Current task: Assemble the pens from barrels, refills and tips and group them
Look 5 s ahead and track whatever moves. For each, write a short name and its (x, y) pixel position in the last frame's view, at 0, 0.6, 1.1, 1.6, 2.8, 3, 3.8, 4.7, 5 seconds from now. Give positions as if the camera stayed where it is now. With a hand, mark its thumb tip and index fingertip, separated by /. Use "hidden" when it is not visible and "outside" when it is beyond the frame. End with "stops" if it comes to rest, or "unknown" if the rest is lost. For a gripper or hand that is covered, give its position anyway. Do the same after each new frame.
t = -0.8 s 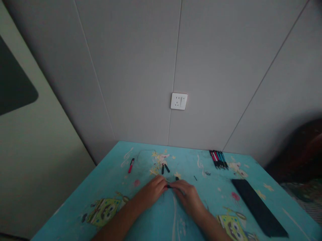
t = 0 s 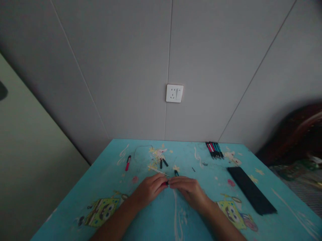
pink pen with black grip: (166, 183) (167, 183) (169, 184) (170, 183) (171, 184) (169, 182) (169, 184) (165, 176) (166, 176)
left hand: (166, 187)/(170, 183) (168, 188)/(169, 186) (168, 188)/(169, 185) (167, 187)/(170, 183) (169, 188)/(174, 179) (167, 185)/(171, 176) (168, 187)/(172, 180) (164, 179)/(167, 175) (165, 180)/(168, 175)
right hand: (177, 190)/(169, 189) (176, 188)/(168, 182) (175, 183)/(171, 183) (175, 184)/(173, 188) (176, 183)/(177, 191) (174, 185)/(172, 182) (175, 184)/(176, 192) (195, 164)/(193, 163) (179, 176)/(176, 174)

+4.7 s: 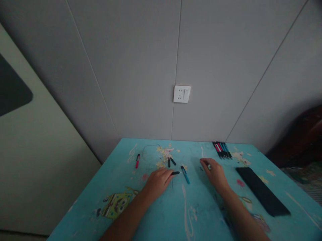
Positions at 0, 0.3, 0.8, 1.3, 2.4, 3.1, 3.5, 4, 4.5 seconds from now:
pink pen with black grip: (174, 173) (175, 174) (176, 176) (177, 174) (177, 176) (173, 168) (171, 169) (174, 173) (171, 167)
left hand: (173, 176)/(176, 173) (173, 177)/(176, 173) (175, 179)/(178, 175) (174, 177)/(178, 172) (175, 179)/(178, 175) (167, 165)/(163, 156) (160, 161)/(159, 154) (169, 169)/(171, 164) (165, 164)/(164, 156)
right hand: (203, 162)/(201, 162) (188, 173)/(185, 172) (185, 177)/(182, 176) (184, 178)/(182, 175) (185, 177)/(184, 181) (186, 176)/(183, 178) (185, 177)/(181, 175) (181, 179)/(180, 179) (185, 176)/(181, 175)

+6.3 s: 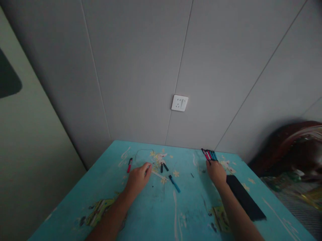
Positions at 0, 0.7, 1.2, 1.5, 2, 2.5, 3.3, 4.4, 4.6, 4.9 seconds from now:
pink pen barrel: (129, 165) (129, 165) (129, 165) (129, 165) (129, 165) (129, 165) (133, 163) (139, 159) (138, 162) (137, 162)
left hand: (151, 168)/(152, 168) (157, 177)/(158, 177) (167, 209)/(175, 193) (156, 175)/(160, 167) (144, 168)/(150, 159) (162, 197)/(173, 187) (133, 165)/(132, 164) (140, 161)/(140, 153) (139, 163)/(138, 155) (139, 163)/(135, 156)
right hand: (207, 162)/(209, 164) (195, 165)/(191, 158) (188, 198)/(175, 187) (183, 187)/(176, 176) (180, 187)/(180, 170) (173, 204)/(167, 189) (173, 193)/(167, 183) (154, 159)/(154, 159) (153, 160)/(152, 155) (152, 158)/(152, 159)

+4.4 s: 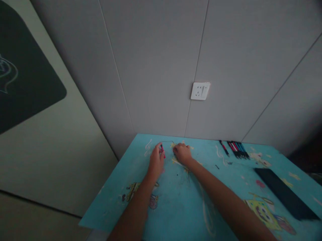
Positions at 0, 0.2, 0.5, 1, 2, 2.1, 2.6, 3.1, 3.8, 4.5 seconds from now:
pink pen barrel: (162, 150) (162, 153) (161, 153) (184, 161) (191, 166) (193, 166) (197, 171) (193, 170) (172, 153) (171, 153)
left hand: (163, 152)/(162, 144) (163, 153)/(160, 146) (162, 153)/(158, 147) (182, 160)/(179, 156) (187, 165)/(187, 163) (188, 166)/(188, 165) (197, 177)/(199, 176) (193, 172)/(194, 169) (173, 155)/(168, 146) (172, 154)/(173, 153)
right hand: (175, 150)/(175, 151) (174, 151)/(173, 147) (174, 149)/(173, 150) (199, 173)/(193, 168) (201, 172)/(195, 166) (202, 172)/(196, 166) (199, 176)/(195, 170) (197, 179)/(193, 170) (192, 174)/(188, 168) (196, 170)/(194, 171)

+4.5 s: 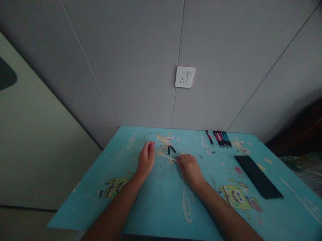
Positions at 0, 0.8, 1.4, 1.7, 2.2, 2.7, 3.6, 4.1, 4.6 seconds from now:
pink pen barrel: (152, 145) (149, 155) (146, 162) (146, 163) hidden hidden hidden hidden hidden
blue pen barrel: (179, 159) (179, 159) (179, 159) (179, 159) (182, 162) (191, 150) (184, 156) stops
white pen refill: (170, 158) (174, 159) (172, 165) (172, 166) (168, 156) (166, 151) (173, 161) (168, 155) (175, 159)
small pen spring: (201, 156) (201, 156) (201, 156) (201, 156) (201, 156) hidden hidden hidden (187, 158)
left hand: (154, 147)/(156, 144) (168, 161)/(169, 160) (171, 167)/(171, 165) (171, 169)/(170, 170) (165, 159)/(166, 158) (162, 155)/(163, 155) (170, 164)/(172, 162) (165, 157)/(165, 162) (167, 162)/(173, 159)
right hand: (179, 161)/(178, 161) (185, 160)/(181, 160) (177, 168)/(174, 168) (177, 168)/(175, 168) (179, 166)/(179, 158) (192, 153)/(190, 150) (184, 158)/(183, 154) (202, 155)/(202, 154) (189, 157)/(187, 158)

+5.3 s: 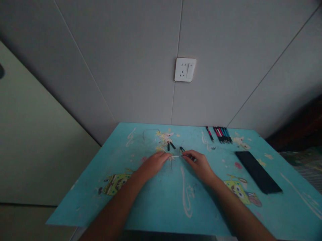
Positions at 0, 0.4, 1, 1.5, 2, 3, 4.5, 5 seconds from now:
pink pen barrel: hidden (169, 162) (167, 160) (168, 151) (165, 149) (170, 156) (168, 151) (168, 151)
white pen refill: (176, 157) (175, 160) (175, 159) (179, 156) (174, 158) (179, 155) (177, 150) (177, 149)
black pen tip section: (173, 145) (173, 145) (173, 145) (173, 145) (173, 145) (173, 145) (189, 148) (189, 148)
left hand: (167, 159)/(172, 157) (170, 162)/(174, 155) (172, 164)/(172, 158) (167, 152)/(165, 147) (163, 147)/(160, 142) (169, 159)/(172, 157) (166, 153)/(169, 151) (166, 153)/(169, 151)
right hand: (185, 157)/(182, 155) (181, 160)/(178, 157) (182, 160)/(179, 156) (183, 158)/(180, 159) (179, 161)/(174, 164) (183, 157)/(183, 144) (195, 150)/(189, 146) (195, 150)/(189, 145)

